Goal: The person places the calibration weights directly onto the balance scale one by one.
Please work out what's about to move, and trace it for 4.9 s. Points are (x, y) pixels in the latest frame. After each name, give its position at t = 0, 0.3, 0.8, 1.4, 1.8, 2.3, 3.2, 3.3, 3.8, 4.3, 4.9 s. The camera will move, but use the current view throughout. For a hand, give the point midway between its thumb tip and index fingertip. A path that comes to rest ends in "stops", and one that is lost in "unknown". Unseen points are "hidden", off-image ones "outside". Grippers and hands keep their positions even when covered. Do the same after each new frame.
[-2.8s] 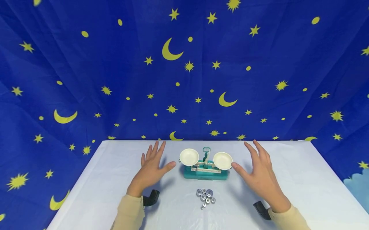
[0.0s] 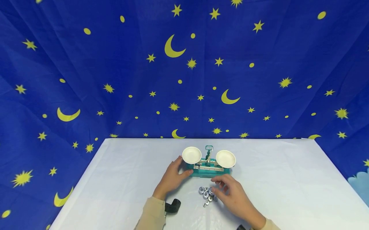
large silver calibration weight: (211, 191) (211, 191) (211, 191) (211, 191) (211, 190) (211, 189) (213, 184) (214, 184) (216, 180) (218, 172) (218, 164)
right hand: (210, 186) (209, 188) (210, 190) (210, 191) (211, 190) (212, 190) (213, 185) (214, 184) (216, 179) (217, 171) (218, 163)

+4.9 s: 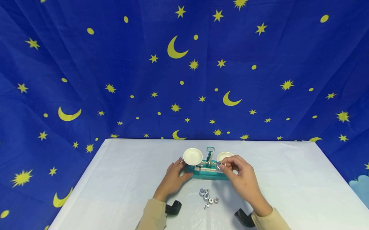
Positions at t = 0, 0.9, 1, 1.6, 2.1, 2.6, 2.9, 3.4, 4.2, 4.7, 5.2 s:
large silver calibration weight: (220, 165) (221, 158) (221, 157) (223, 155) (225, 154) stops
right hand: (219, 165) (222, 156) (222, 155) (224, 153) (226, 152) (227, 152) stops

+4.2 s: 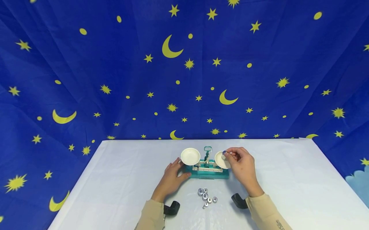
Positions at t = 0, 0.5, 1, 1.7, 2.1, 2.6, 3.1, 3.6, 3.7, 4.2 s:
right hand: (225, 153) (225, 153) (225, 154) (225, 152) (222, 155) (218, 162) (215, 172) (215, 183) (215, 185) (214, 193)

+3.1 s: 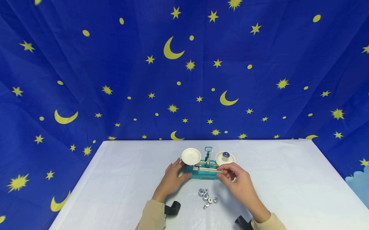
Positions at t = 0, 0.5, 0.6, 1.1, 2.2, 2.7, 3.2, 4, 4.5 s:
right hand: (216, 173) (215, 183) (215, 185) (214, 193) (212, 198) stops

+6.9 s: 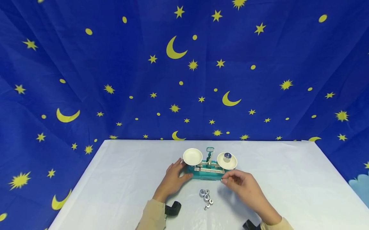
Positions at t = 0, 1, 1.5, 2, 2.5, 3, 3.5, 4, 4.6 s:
small silver calibration weight: (223, 180) (227, 170) (229, 166) (230, 163) stops
right hand: (221, 181) (225, 169) (227, 166) (228, 164) stops

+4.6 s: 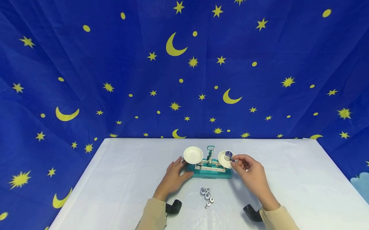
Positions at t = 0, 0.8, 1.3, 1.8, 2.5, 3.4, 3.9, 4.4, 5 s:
right hand: (231, 162) (220, 169) (214, 175) (209, 181) (206, 185) (205, 188) stops

